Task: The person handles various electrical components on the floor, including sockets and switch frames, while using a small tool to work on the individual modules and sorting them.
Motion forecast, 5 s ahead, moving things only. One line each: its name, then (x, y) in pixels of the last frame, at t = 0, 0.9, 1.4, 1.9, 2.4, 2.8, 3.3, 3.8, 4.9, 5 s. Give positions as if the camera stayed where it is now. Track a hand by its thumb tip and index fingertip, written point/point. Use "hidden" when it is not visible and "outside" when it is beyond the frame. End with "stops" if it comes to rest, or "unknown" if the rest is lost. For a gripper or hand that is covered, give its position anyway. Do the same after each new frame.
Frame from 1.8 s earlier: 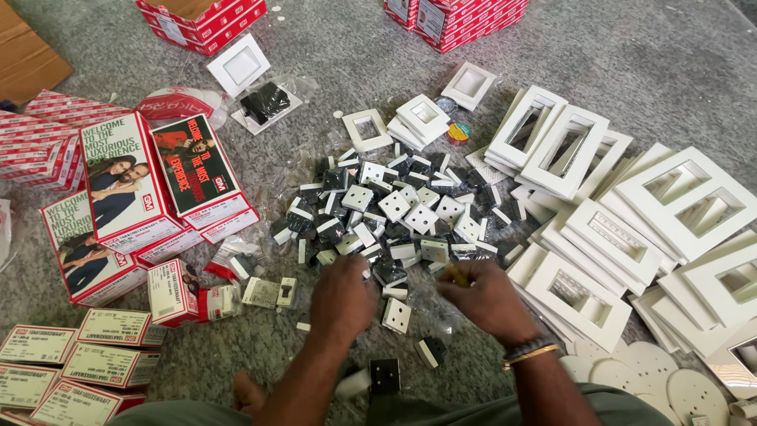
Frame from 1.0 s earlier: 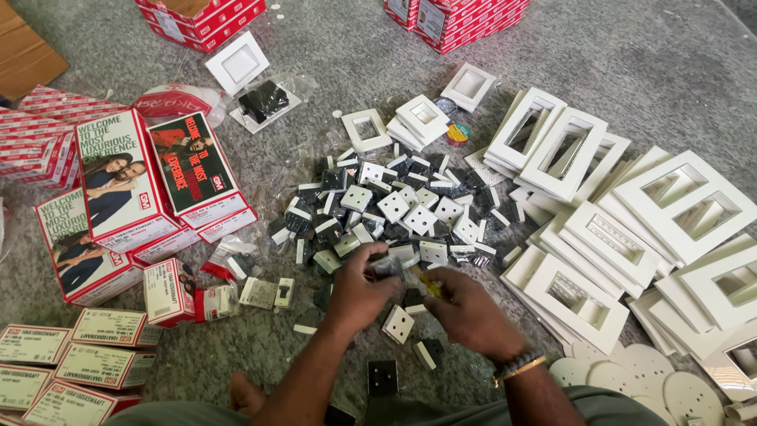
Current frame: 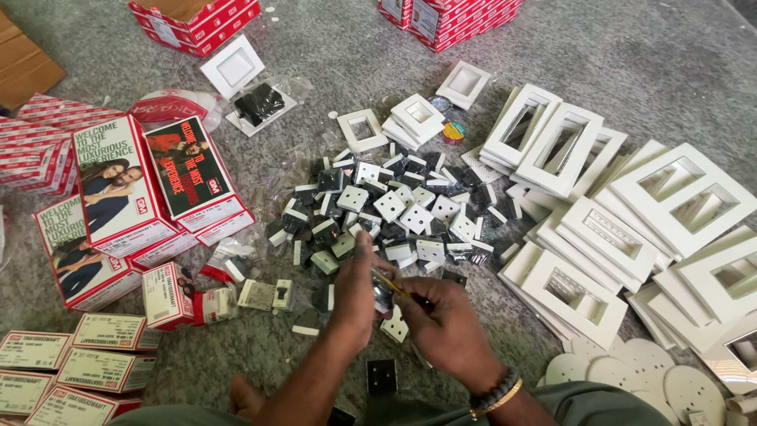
yellow screwdriver: (400, 291) (452, 269) (447, 270) (484, 248) (453, 258) (475, 255) (485, 249) (462, 271) (412, 282) (410, 284)
white and black socket module: (382, 293) (407, 288) (412, 284) (402, 268) (409, 287) (420, 283) (404, 270) (407, 299) stops
left hand: (361, 239)/(392, 274) (391, 258)/(392, 217) (437, 293)/(421, 262) (391, 257)/(398, 249) (412, 267)/(405, 269) (404, 263)/(408, 260) (402, 262)/(403, 258) (330, 250)/(318, 241) (381, 261)/(373, 247) (385, 262)/(376, 244)
right hand: (400, 299)/(391, 311) (430, 284)/(428, 278) (427, 286)/(430, 294) (460, 262)/(455, 264) (430, 278)/(425, 278) (441, 272)/(445, 278) (458, 269)/(468, 277) (443, 293)/(444, 290) (412, 296)/(403, 280) (413, 296)/(404, 281)

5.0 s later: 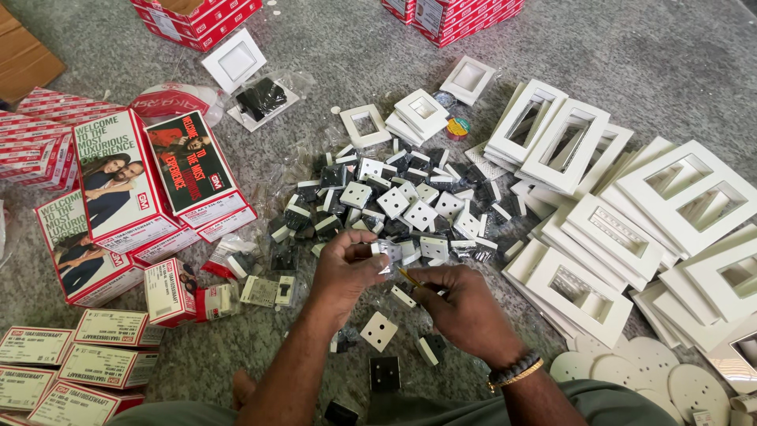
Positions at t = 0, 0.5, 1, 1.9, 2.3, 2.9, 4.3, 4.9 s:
yellow screwdriver: (412, 280) (419, 281) (417, 263) (451, 254) (443, 257) (447, 255) (454, 273) (444, 264)
white and black switch module: (383, 254) (396, 269) (394, 259) (415, 264) (413, 272) (417, 264) hidden hidden
left hand: (386, 258)/(378, 240) (402, 270)/(391, 261) (408, 266)/(397, 256) (421, 276)/(414, 255) (421, 281)/(418, 261) (421, 267)/(423, 244) (338, 284)/(323, 281) (330, 304)/(313, 278)
right hand: (415, 293)/(406, 278) (416, 289)/(401, 279) (424, 276)/(413, 267) (431, 267)/(431, 260) (432, 274)/(435, 280) (435, 276)/(445, 281) (444, 286)/(443, 278) (450, 278)/(443, 259)

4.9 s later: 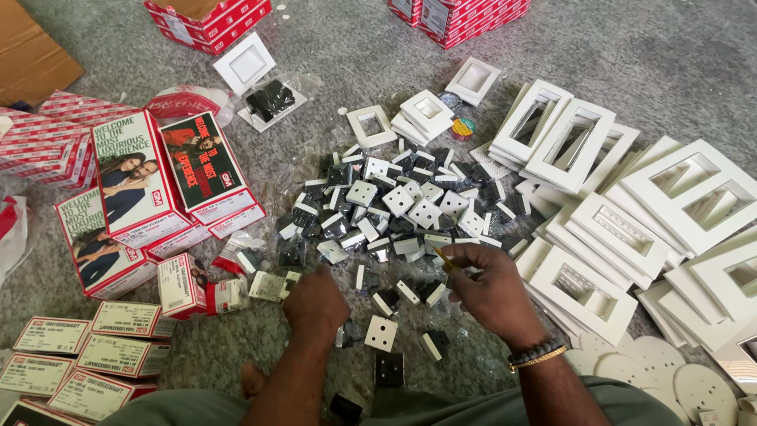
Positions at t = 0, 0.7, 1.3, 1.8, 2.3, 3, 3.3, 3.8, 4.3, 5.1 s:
yellow screwdriver: (446, 260) (412, 277) (411, 260) (486, 243) (409, 260) (420, 265) (454, 236) (462, 254) (452, 260) (458, 256)
white and black switch module: hidden (382, 247) (390, 252) (449, 281) (376, 237) (396, 247) (430, 260) (413, 258) (421, 267) (412, 263)
left hand: (335, 300)/(319, 274) (387, 258)/(379, 229) (404, 259)/(393, 242) (446, 284)/(439, 265) (383, 247)/(361, 240) (403, 259)/(389, 253) (434, 266)/(412, 258) (423, 257)/(410, 259) (429, 264)/(418, 261) (438, 279)/(423, 243)
right hand: (452, 274)/(446, 255) (414, 290)/(410, 285) (415, 275)/(412, 271) (479, 250)/(479, 239) (424, 274)/(415, 270) (433, 280)/(424, 275) (461, 251)/(457, 246) (430, 263)/(434, 260) (440, 265)/(446, 271) (440, 267)/(435, 259)

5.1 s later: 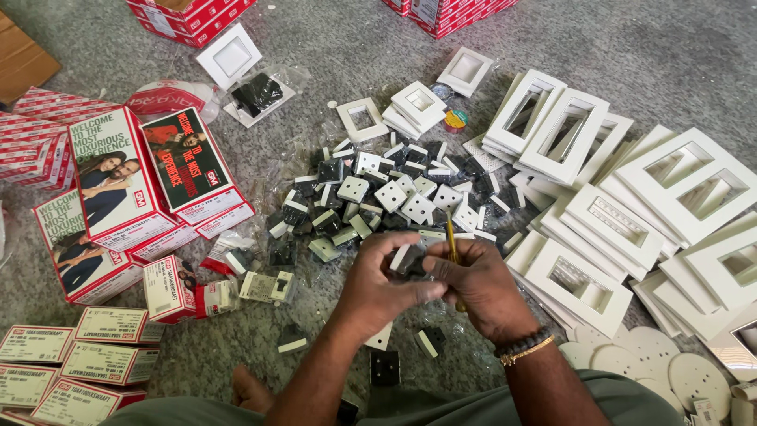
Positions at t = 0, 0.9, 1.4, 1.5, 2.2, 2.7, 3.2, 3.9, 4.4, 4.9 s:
yellow screwdriver: (452, 251) (461, 238) (456, 259) (461, 253) (454, 254) (410, 268) (414, 277) (409, 269) (405, 283) (456, 249)
white and black switch module: (405, 259) (402, 259) (359, 249) hidden hidden hidden hidden hidden hidden hidden
white and black switch module: (291, 340) (291, 340) (291, 340) (291, 340) (328, 292) (353, 259) (378, 263) (371, 244) (360, 252) (428, 285)
left hand: (431, 276)/(415, 239) (395, 242)/(407, 244) (346, 232)/(341, 222) (335, 253)/(319, 234) (308, 327)/(297, 295) (345, 269)/(349, 256) (360, 270)/(370, 249) (376, 253)/(368, 228) (374, 260)/(365, 236) (430, 289)/(421, 271)
right hand: (434, 262)/(428, 254) (442, 255)/(446, 272) (445, 282)/(451, 296) (446, 267)/(446, 275) (450, 269)/(447, 256) (416, 290)/(410, 265) (419, 293)/(412, 285) (413, 285)/(400, 267) (409, 293)/(395, 278) (453, 244)/(448, 236)

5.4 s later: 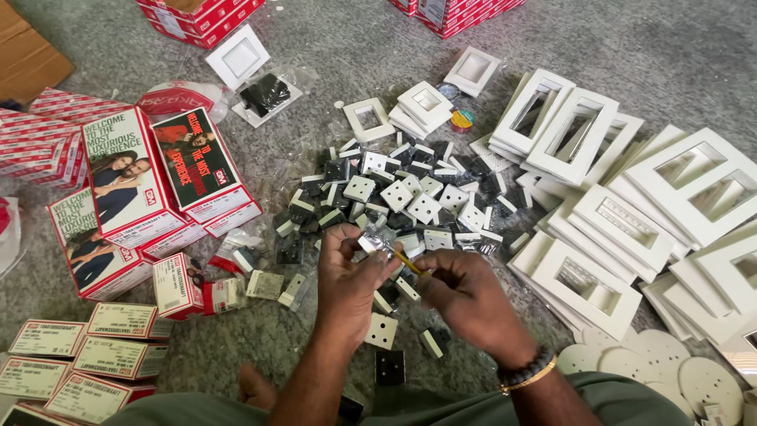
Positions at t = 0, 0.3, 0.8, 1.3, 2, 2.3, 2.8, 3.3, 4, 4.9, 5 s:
yellow screwdriver: (409, 264) (404, 257) (437, 278) (450, 244) (465, 241) (444, 253) (444, 251) (490, 236) (421, 279) (402, 270) (405, 266)
white and black switch module: (374, 245) (382, 252) (391, 269) (400, 265) (401, 263) (407, 262) (405, 264) hidden hidden hidden hidden
white and black switch module: hidden hidden hidden hidden hidden hidden hidden hidden (348, 272) (377, 257) (383, 253)
left hand: (384, 252)/(362, 232) (396, 263)/(377, 242) (404, 277)/(394, 259) (418, 278)/(402, 257) (402, 253)/(397, 237) (404, 256)/(404, 237) (405, 258)/(406, 242) (347, 255)/(355, 243) (355, 281)/(342, 262) (387, 257)/(378, 245) (391, 254)/(380, 243)
right hand: (421, 279)/(411, 279) (415, 276)/(408, 279) (443, 264)/(433, 260) (421, 267)/(423, 261) (435, 257)/(435, 253) (421, 275)/(420, 266) (430, 267)/(423, 273) (461, 252)/(464, 254) (429, 291)/(419, 275) (408, 284)/(395, 277) (408, 278)/(394, 270)

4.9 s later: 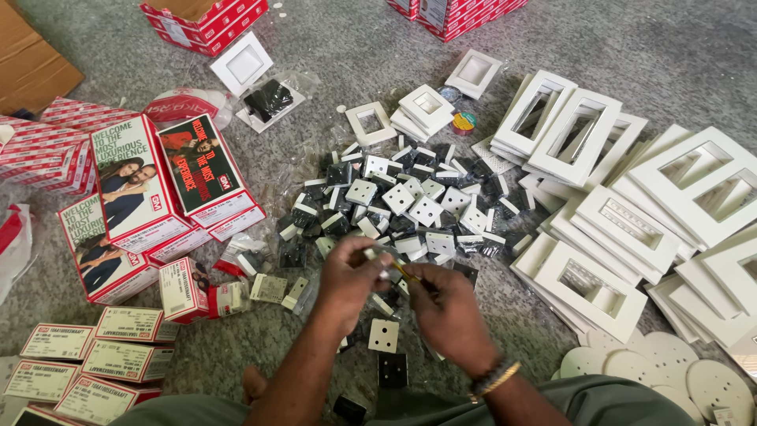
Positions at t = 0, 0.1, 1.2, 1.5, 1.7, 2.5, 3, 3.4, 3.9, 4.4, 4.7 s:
yellow screwdriver: (405, 272) (407, 268) (400, 264) (406, 263) (405, 266) (417, 283) (426, 283) (433, 283) (441, 284) (445, 253) (477, 230)
white and black switch module: (378, 259) (384, 255) (374, 245) (380, 255) (380, 262) (384, 275) (383, 266) (391, 285) (392, 284) (406, 270) (427, 266)
left hand: (390, 259)/(381, 247) (393, 256)/(383, 245) (382, 262)/(371, 231) (392, 270)/(386, 239) (387, 269)/(394, 245) (389, 272)/(409, 257) (389, 276)/(408, 249) (379, 243)/(423, 271) (384, 249)/(411, 296) (417, 275)/(415, 270) (417, 264)/(431, 261)
right hand: (410, 286)/(398, 279) (410, 280)/(396, 272) (408, 281)/(406, 280) (410, 279)/(410, 284) (414, 283)/(416, 290) (406, 295)/(415, 296) (403, 291)/(424, 300) (409, 291)/(400, 268) (409, 282)/(405, 279) (435, 263)/(436, 268) (456, 242)/(456, 254)

